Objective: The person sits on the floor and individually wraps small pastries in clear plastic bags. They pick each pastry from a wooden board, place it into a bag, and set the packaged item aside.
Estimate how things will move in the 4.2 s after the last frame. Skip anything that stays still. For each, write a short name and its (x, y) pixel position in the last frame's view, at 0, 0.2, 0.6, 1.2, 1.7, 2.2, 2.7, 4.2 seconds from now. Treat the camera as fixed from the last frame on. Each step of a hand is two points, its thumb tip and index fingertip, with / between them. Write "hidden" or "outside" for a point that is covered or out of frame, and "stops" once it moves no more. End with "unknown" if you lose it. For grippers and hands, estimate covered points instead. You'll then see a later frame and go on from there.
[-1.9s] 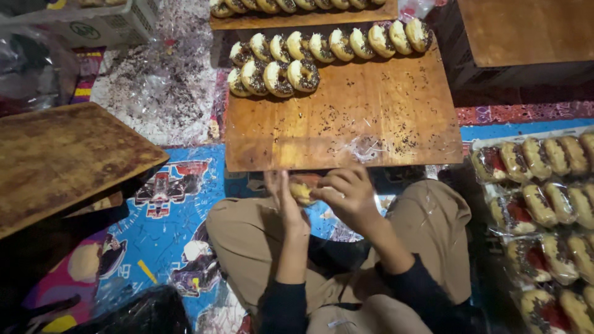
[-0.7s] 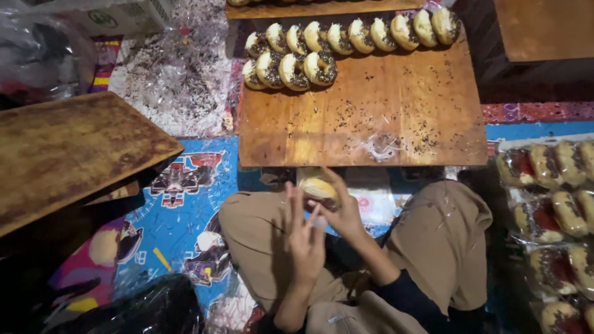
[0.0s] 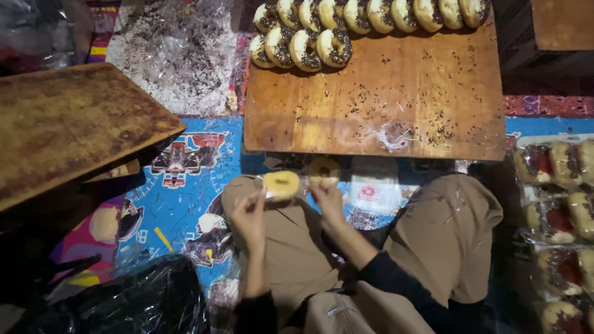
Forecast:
chocolate sprinkle and cream donut: (281, 185) (282, 208) (317, 170) stops
chocolate sprinkle and cream donut: (334, 47) (334, 47) (334, 47) (334, 47) (331, 42) (384, 74) (346, 153) (312, 215)
clear plastic bag with red logo: (281, 186) (282, 210) (317, 171) stops
clear plastic bag with red logo: (373, 193) (373, 193) (366, 186) (396, 170) (257, 148) (257, 162) (294, 148) (314, 218)
left hand: (261, 196)/(258, 196) (263, 215)/(263, 217) (299, 169)/(293, 170) (405, 198)/(411, 189) (244, 151)/(252, 144) (242, 167)/(251, 161) (266, 152)/(284, 133) (298, 193)/(308, 179)
right hand: (310, 187)/(306, 188) (300, 216)/(302, 221) (372, 180)/(376, 180) (388, 196)/(387, 177) (317, 57)/(348, 39) (382, 103)/(419, 58) (346, 169)/(397, 118) (422, 175)/(424, 168)

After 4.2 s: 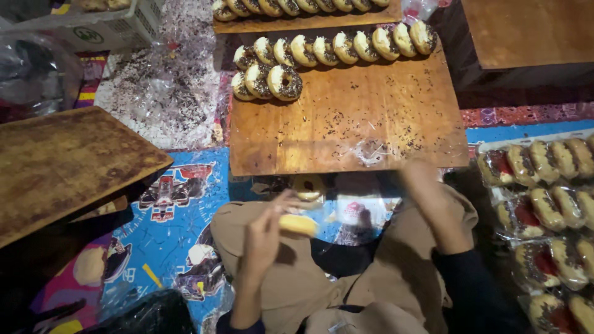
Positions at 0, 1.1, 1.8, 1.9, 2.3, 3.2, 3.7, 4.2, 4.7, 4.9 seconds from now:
chocolate sprinkle and cream donut: (297, 225) (283, 189) (292, 235) (283, 231) (264, 233) (311, 182) (300, 187) stops
chocolate sprinkle and cream donut: (284, 83) (284, 83) (284, 83) (284, 83) (284, 83) (284, 83) (284, 83) (284, 83) (321, 102) (340, 110)
clear plastic bag with red logo: (297, 225) (281, 188) (292, 237) (284, 234) (264, 234) (311, 183) (300, 188) stops
clear plastic bag with red logo: (356, 209) (356, 209) (356, 209) (356, 209) (356, 209) (360, 193) (374, 146) (227, 143) (224, 168) (217, 178)
left hand: (283, 207)/(293, 194) (283, 206)/(278, 186) (271, 213)/(270, 217) (260, 209)/(259, 212) (245, 240)/(243, 241) (331, 193)/(309, 181) (378, 197)/(385, 180) (209, 160)/(218, 148) (211, 179)/(220, 171) (200, 188)/(211, 179)
right hand: (399, 185)/(400, 178) (351, 217)/(356, 182) (309, 206)/(298, 207) (301, 200)/(297, 201) (285, 238)/(285, 243) (356, 190)/(355, 186) (370, 186)/(373, 163) (254, 158)/(252, 141) (330, 115)/(338, 72) (353, 130)/(373, 82)

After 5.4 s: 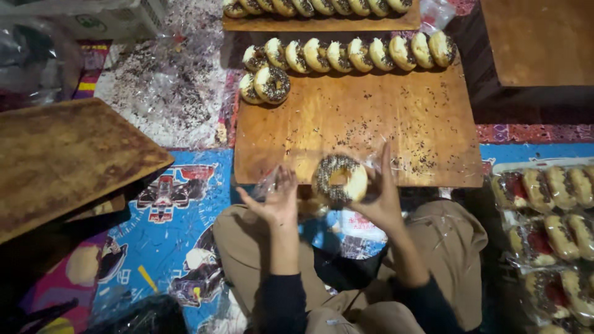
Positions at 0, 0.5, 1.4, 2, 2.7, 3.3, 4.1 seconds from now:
chocolate sprinkle and cream donut: (340, 180) (334, 214) (305, 211) (363, 271) (298, 222) (312, 250) (267, 255)
clear plastic bag with red logo: (273, 184) (296, 207) (303, 219) (367, 277) (301, 225) (313, 254) (267, 257)
left hand: (238, 190)/(270, 170) (284, 204)/(289, 182) (294, 218)/(306, 189) (350, 234)/(348, 229) (283, 224)/(288, 207) (292, 225)/(300, 223) (247, 269)/(246, 270)
right hand: (341, 201)/(388, 145) (334, 236)/(386, 184) (332, 230)/(343, 190) (353, 232)/(357, 220) (427, 215)/(424, 193) (326, 224)/(316, 216) (287, 260)/(290, 266)

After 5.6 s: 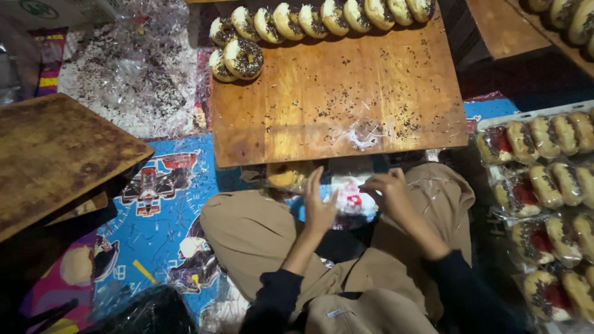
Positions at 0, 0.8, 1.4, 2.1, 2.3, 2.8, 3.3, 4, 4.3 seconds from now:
chocolate sprinkle and cream donut: (243, 58) (243, 58) (297, 95) (306, 172) (312, 184) (293, 171) (323, 201) (306, 227) (301, 209)
clear plastic bag with red logo: (353, 198) (241, 176) (212, 199) (260, 175) (277, 181) (284, 165) (319, 196) (306, 224) (302, 207)
left hand: (337, 189)/(327, 173) (207, 176)/(206, 171) (186, 194)/(194, 187) (233, 178)/(247, 166) (257, 183)/(269, 163) (282, 182)/(291, 149) (302, 181)/(297, 167) (288, 203)/(300, 193) (283, 199)/(293, 185)
right hand: (368, 192)/(364, 188) (258, 179)/(247, 165) (311, 103)/(317, 61) (311, 186)/(345, 124) (311, 205)/(347, 144) (290, 202)/(339, 134) (326, 199)/(321, 189) (378, 161)/(382, 147) (371, 203)/(367, 185)

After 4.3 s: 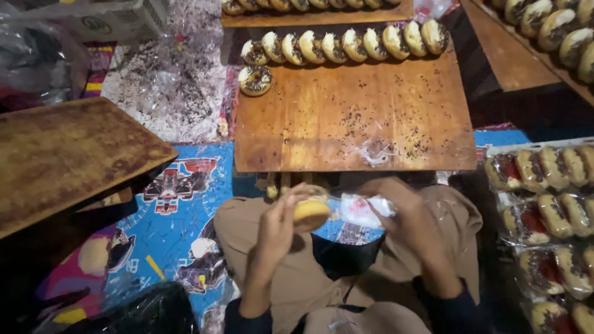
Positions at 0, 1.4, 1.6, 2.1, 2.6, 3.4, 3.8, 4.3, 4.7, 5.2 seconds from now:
chocolate sprinkle and cream donut: (309, 212) (301, 220) (299, 227) (270, 239) (248, 229) (260, 243) (288, 219) (296, 232) (300, 240) (312, 243)
clear plastic bag with red logo: (309, 212) (303, 225) (301, 232) (273, 242) (250, 231) (271, 233) (295, 211) (302, 224) (306, 235) (314, 244)
white plastic mesh tray: hidden hidden hidden hidden hidden outside outside outside outside (192, 94)
left hand: (293, 199)/(303, 188) (281, 199)/(293, 197) (277, 204)/(288, 208) (244, 221)/(246, 222) (229, 242)/(230, 242) (152, 313)/(146, 316) outside outside (227, 280)/(214, 282) (246, 193)/(229, 184)
right hand: (375, 211)/(372, 194) (316, 208)/(306, 194) (320, 207)/(309, 201) (294, 216)/(291, 217) (272, 222)/(276, 230) (273, 227)/(267, 222) (298, 207)/(291, 205) (300, 222)/(298, 217) (305, 234)/(303, 229) (313, 243)/(311, 235)

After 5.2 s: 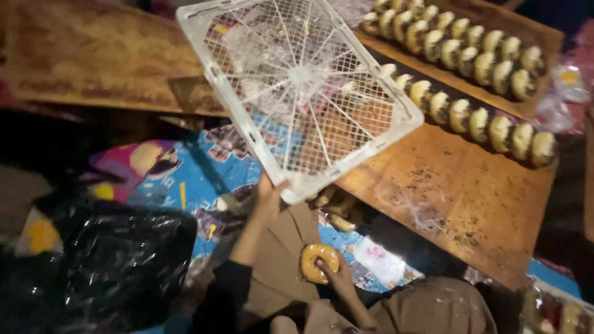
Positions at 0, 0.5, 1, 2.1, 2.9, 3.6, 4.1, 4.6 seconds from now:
chocolate sprinkle and cream donut: (320, 263) (320, 261) (332, 251) (374, 250) (391, 269) (431, 303) (431, 283) (507, 316)
clear plastic bag with red logo: (319, 263) (319, 261) (332, 252) (372, 251) (391, 270) (430, 304) (430, 284) (509, 319)
white plastic mesh tray: (301, 77) (359, 34) hidden hidden hidden hidden hidden hidden
plastic-wrapped donut: (317, 189) (317, 189) (317, 189) (328, 192) (364, 249) (400, 274) (424, 273) (512, 306)
left hand: (289, 184)/(279, 167) (294, 123)/(294, 104) (308, 139)/(308, 133) (330, 195)/(325, 196) (357, 256)/(355, 239) (391, 255)/(402, 251) (409, 256)/(420, 251) (457, 300)/(466, 279)
right hand: (319, 263)/(321, 254) (319, 259)/(322, 250) (342, 252)/(339, 246) (378, 256)/(384, 247) (401, 282)/(410, 261) (422, 300)/(454, 289) (436, 283)/(450, 274) (529, 331)/(532, 308)

